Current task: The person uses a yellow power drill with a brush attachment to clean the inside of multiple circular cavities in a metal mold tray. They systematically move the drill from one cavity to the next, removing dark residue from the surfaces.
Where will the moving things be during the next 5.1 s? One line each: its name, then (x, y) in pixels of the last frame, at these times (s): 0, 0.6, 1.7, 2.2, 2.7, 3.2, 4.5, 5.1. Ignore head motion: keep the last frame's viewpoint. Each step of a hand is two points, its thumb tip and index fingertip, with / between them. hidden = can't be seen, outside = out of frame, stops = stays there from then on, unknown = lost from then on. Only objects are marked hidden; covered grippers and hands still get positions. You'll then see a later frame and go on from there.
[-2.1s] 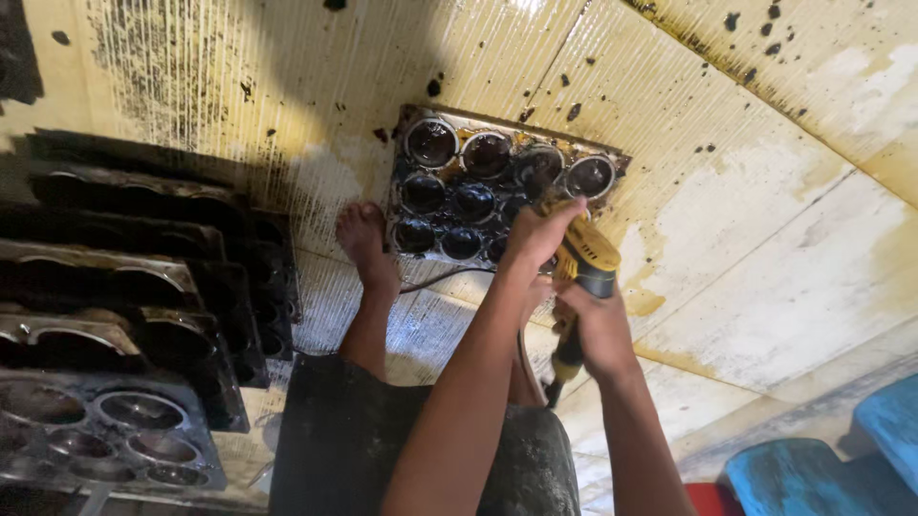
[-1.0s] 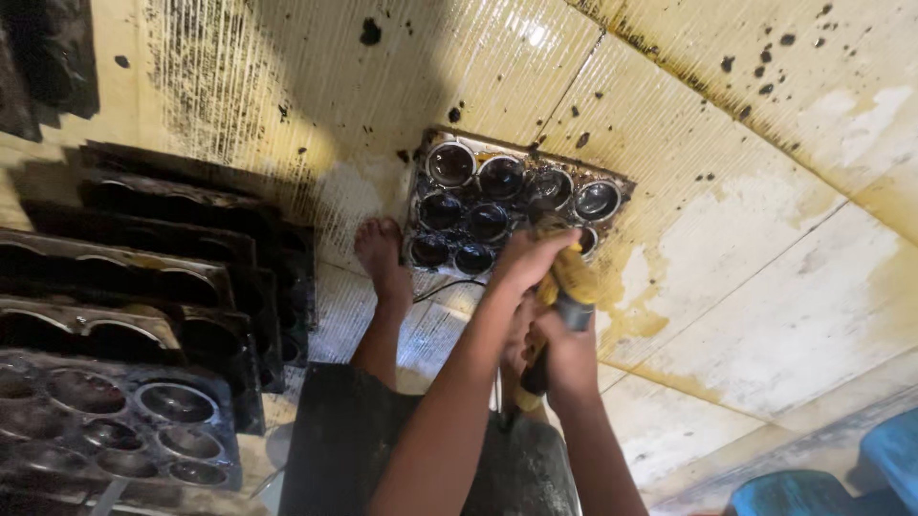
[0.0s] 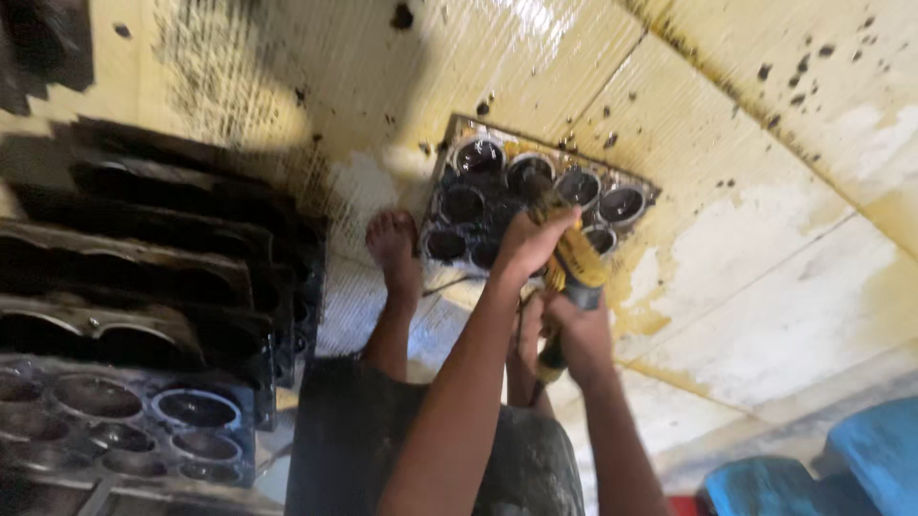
yellow power drill: (572, 258) (559, 270) (515, 239) (530, 232) (530, 252) (516, 248) (655, 377) (698, 419)
dark metal mold tray: (122, 426) (122, 426) (122, 426) (122, 426) (122, 426) (122, 426) (48, 329) (134, 376)
left hand: (576, 217)/(572, 228) (559, 227)/(560, 227) (507, 198)/(521, 198) (524, 183)/(525, 191) (534, 197)/(533, 206) (513, 193)/(515, 204) (63, 435)/(80, 414) (140, 458)/(173, 422)
right hand: (549, 299)/(557, 281) (528, 314)/(547, 288) (571, 257)/(607, 206) (498, 278)/(516, 256) (497, 290)/(505, 280) (487, 289)/(510, 266) (642, 419)/(631, 388) (683, 449)/(664, 404)

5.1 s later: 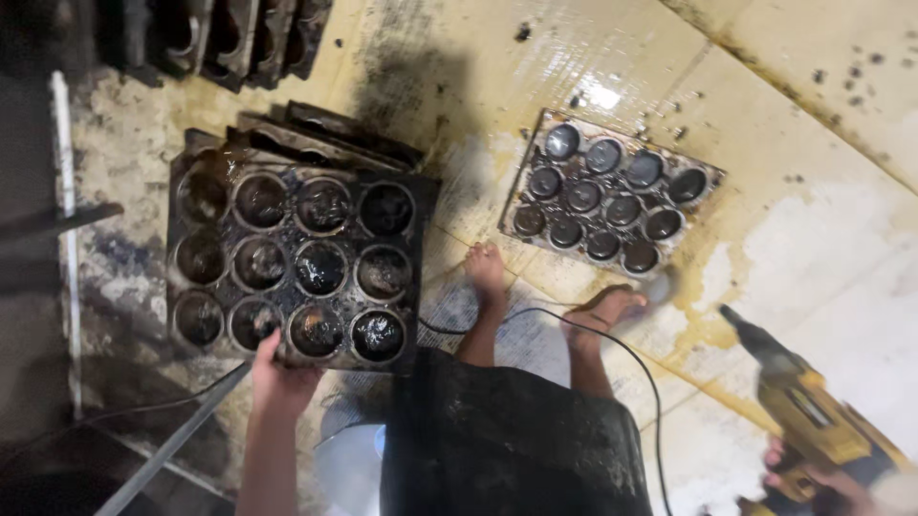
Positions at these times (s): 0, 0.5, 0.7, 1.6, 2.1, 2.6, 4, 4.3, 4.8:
yellow power drill: (806, 416) (768, 423) (788, 438) (687, 325) (666, 329) (659, 341) (635, 302) stops
dark metal mold tray: (294, 265) (453, 269) (595, 223) (628, 184) stops
left hand: (278, 333)/(303, 321) (428, 359)/(447, 342) (567, 279)/(578, 283) (623, 313)/(611, 321) (672, 297)/(658, 307) (677, 305)/(659, 312) (649, 269)/(638, 283) (652, 265)/(643, 276) (648, 270)/(646, 282)
right hand: (789, 446)/(763, 406) (773, 472)/(747, 435) (789, 485)/(766, 443) (670, 354)/(675, 337) (654, 361)/(682, 331) (632, 356)/(645, 345) (612, 317)/(622, 308) (618, 321)/(629, 312) (615, 324)/(629, 309)

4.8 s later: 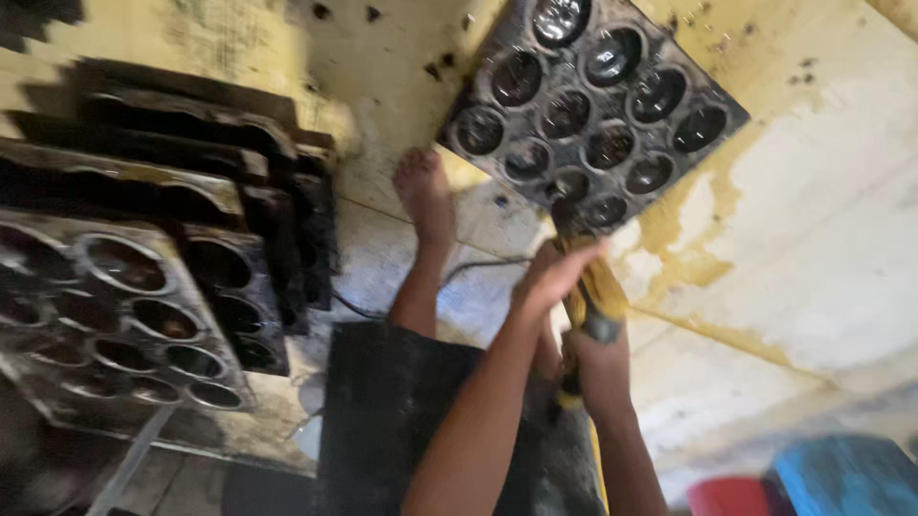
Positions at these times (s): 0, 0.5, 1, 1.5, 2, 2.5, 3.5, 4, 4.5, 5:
yellow power drill: (594, 291) (542, 271) (529, 257) (488, 232) (483, 223) (483, 231) (519, 190) (577, 231) (584, 232) (596, 248)
left hand: (604, 250)/(602, 259) (553, 220)/(556, 221) (538, 208)/(537, 218) (490, 179)/(500, 186) (488, 167)/(495, 179) (492, 180)/(485, 188) (530, 125)/(532, 140) (594, 175)/(590, 185) (592, 173)/(582, 184) (608, 182)/(604, 192)
right hand: (562, 337)/(580, 309) (505, 299)/(536, 263) (494, 300)/(513, 262) (455, 284)/(487, 225) (445, 269)/(473, 247) (441, 277)/(473, 246) (487, 229)/(518, 213) (543, 278)/(554, 258) (546, 272)/(558, 245) (570, 294)/(581, 259)

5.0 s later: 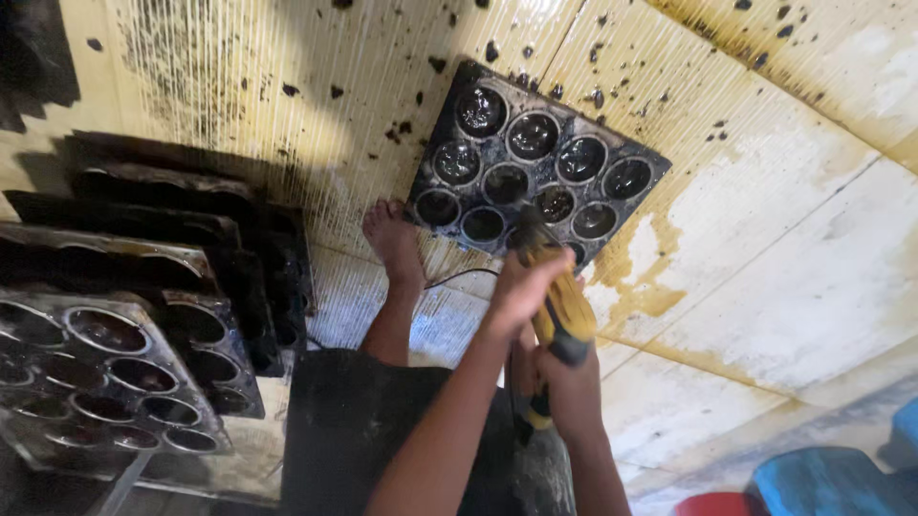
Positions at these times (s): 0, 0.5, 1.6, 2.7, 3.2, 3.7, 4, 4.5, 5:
yellow power drill: (561, 305) (584, 311) (616, 322) (657, 295) (655, 301) (652, 300) (610, 293) (625, 284) (628, 270)
left hand: (567, 249)/(567, 254) (596, 261)/(579, 261) (631, 278)/(616, 279) (665, 263)/(628, 263) (667, 262)/(642, 266) (665, 265)/(631, 260) (620, 251)/(604, 253) (640, 231)/(620, 233) (640, 222)/(624, 229)
right hand: (540, 348)/(550, 315) (557, 343)/(567, 324) (589, 356)/(602, 343) (632, 335)/(628, 329) (627, 341)/(623, 332) (626, 356)/(627, 339) (588, 341)/(607, 313) (596, 320)/(596, 313) (603, 313)/(611, 306)

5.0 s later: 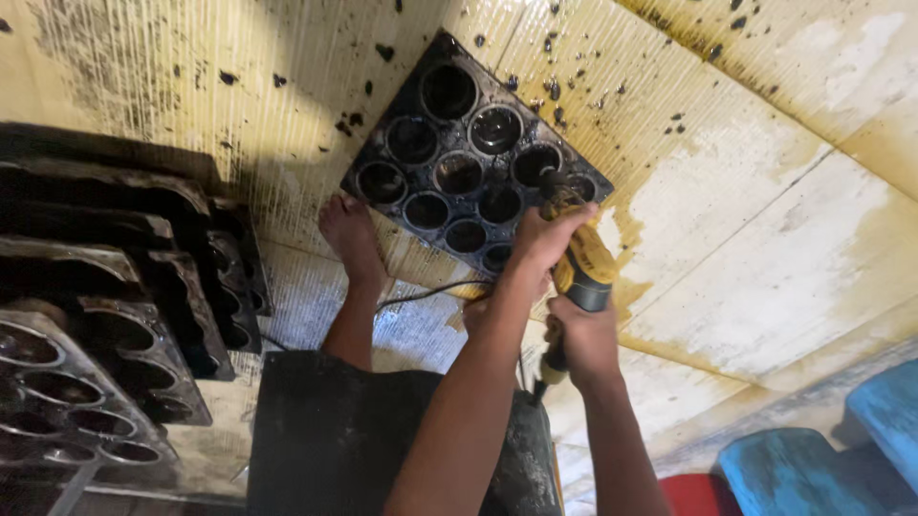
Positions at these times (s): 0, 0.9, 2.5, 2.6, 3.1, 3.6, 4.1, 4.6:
yellow power drill: (584, 261) (532, 247) (609, 221) (639, 275) (727, 322) (716, 376) (641, 458) (523, 348)
metal mold tray with brown residue: (60, 394) (60, 394) (60, 394) (60, 394) (82, 360) (356, 254) (504, 186) (498, 171)
left hand: (593, 212)/(580, 220) (545, 184)/(539, 193) (273, 285)/(219, 270) (86, 368)/(41, 416) (179, 461)/(190, 458) (253, 329)/(249, 317) (418, 159)/(395, 138) (512, 311)/(506, 307)
right hand: (560, 305)/(568, 298) (501, 283)/(506, 275) (603, 288)/(592, 248) (661, 341)/(642, 295) (772, 381)/(722, 320) (733, 430)/(698, 384) (647, 481)/(615, 470) (500, 388)/(518, 361)

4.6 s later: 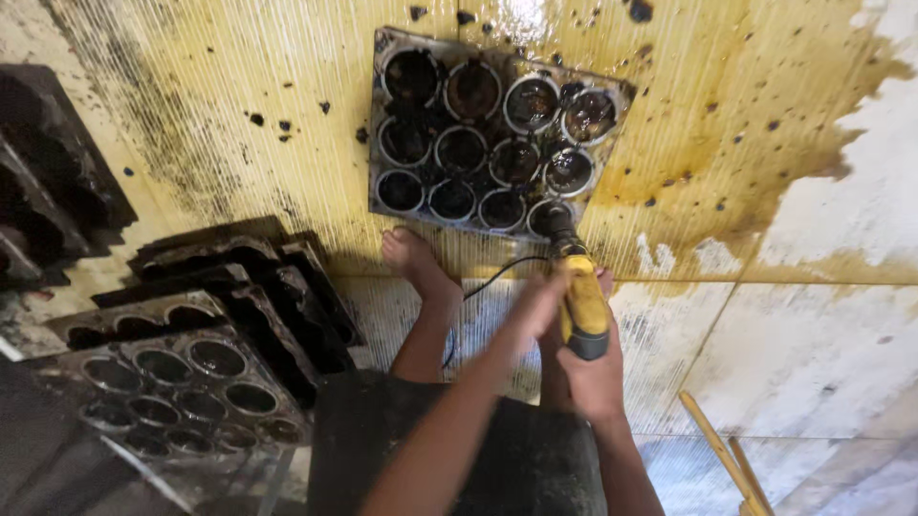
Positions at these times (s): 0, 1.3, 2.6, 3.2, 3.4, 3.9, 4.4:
yellow power drill: (582, 301) (606, 270) (600, 267) (537, 268) (552, 270) (555, 266) (542, 266)
left hand: (559, 265)/(562, 265) (611, 235)/(603, 243) (595, 220)/(585, 256) (546, 216)/(552, 224) (556, 225)/(550, 240) (549, 215)/(554, 219) (543, 223)/(543, 232)
right hand: (564, 350)/(583, 317) (582, 315)/(587, 304) (576, 318)/(583, 303) (515, 307)/(538, 278) (522, 309)/(539, 288) (535, 309)/(551, 291) (515, 307)/(529, 281)

